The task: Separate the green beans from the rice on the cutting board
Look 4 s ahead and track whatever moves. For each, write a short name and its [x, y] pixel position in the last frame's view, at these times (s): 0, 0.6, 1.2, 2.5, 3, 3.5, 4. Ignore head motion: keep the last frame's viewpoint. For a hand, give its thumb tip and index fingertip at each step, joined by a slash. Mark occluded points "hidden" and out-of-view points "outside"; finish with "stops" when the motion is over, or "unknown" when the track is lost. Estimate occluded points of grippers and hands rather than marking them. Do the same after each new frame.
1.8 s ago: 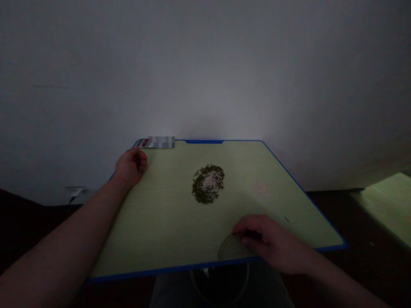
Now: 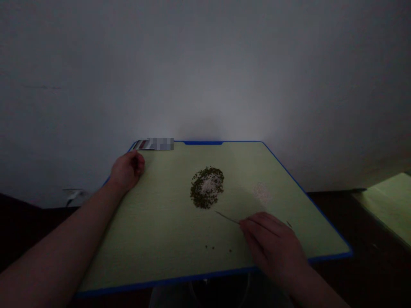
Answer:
clear plastic protractor: [231, 220] [251, 232] [213, 250] [213, 258] [212, 243] [219, 225] [240, 211]
right hand: [249, 231]/[239, 226] [262, 234]/[258, 235] [226, 241]/[218, 245] [228, 247]/[211, 243] [228, 256]/[214, 246] [229, 250]/[215, 235] [250, 230]/[237, 220]

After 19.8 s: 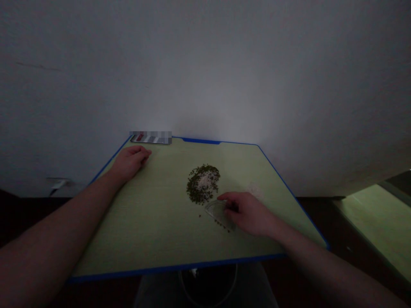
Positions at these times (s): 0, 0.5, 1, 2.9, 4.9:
clear plastic protractor: [217, 211] [205, 219] [232, 227] [189, 197] [203, 237]
right hand: [229, 211]/[217, 201] [214, 209]/[197, 210] [247, 228]/[231, 217] [202, 195]/[188, 190] [219, 230]/[203, 224]

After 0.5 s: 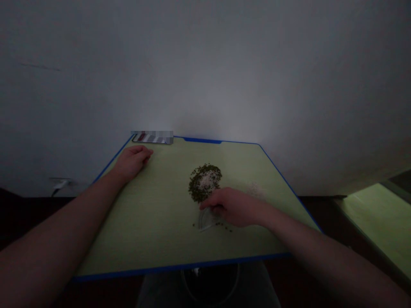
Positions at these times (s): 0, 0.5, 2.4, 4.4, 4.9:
clear plastic protractor: [208, 218] [234, 226] [192, 196] [206, 237] [219, 247]
right hand: [216, 208]/[199, 210] [250, 227]/[234, 217] [204, 194]/[190, 189] [222, 229]/[205, 224] [230, 240]/[214, 235]

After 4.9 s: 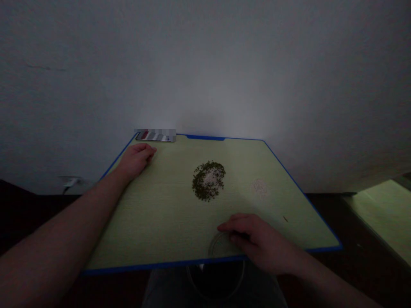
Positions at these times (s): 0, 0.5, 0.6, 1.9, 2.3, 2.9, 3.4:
clear plastic protractor: [223, 245] [238, 218] [240, 206] [232, 189] [232, 189] [232, 191] [247, 190]
right hand: [235, 237]/[218, 233] [249, 214]/[237, 206] [252, 205]/[242, 195] [243, 194]/[234, 185] [242, 195]/[233, 184] [242, 198]/[232, 188] [254, 196]/[246, 187]

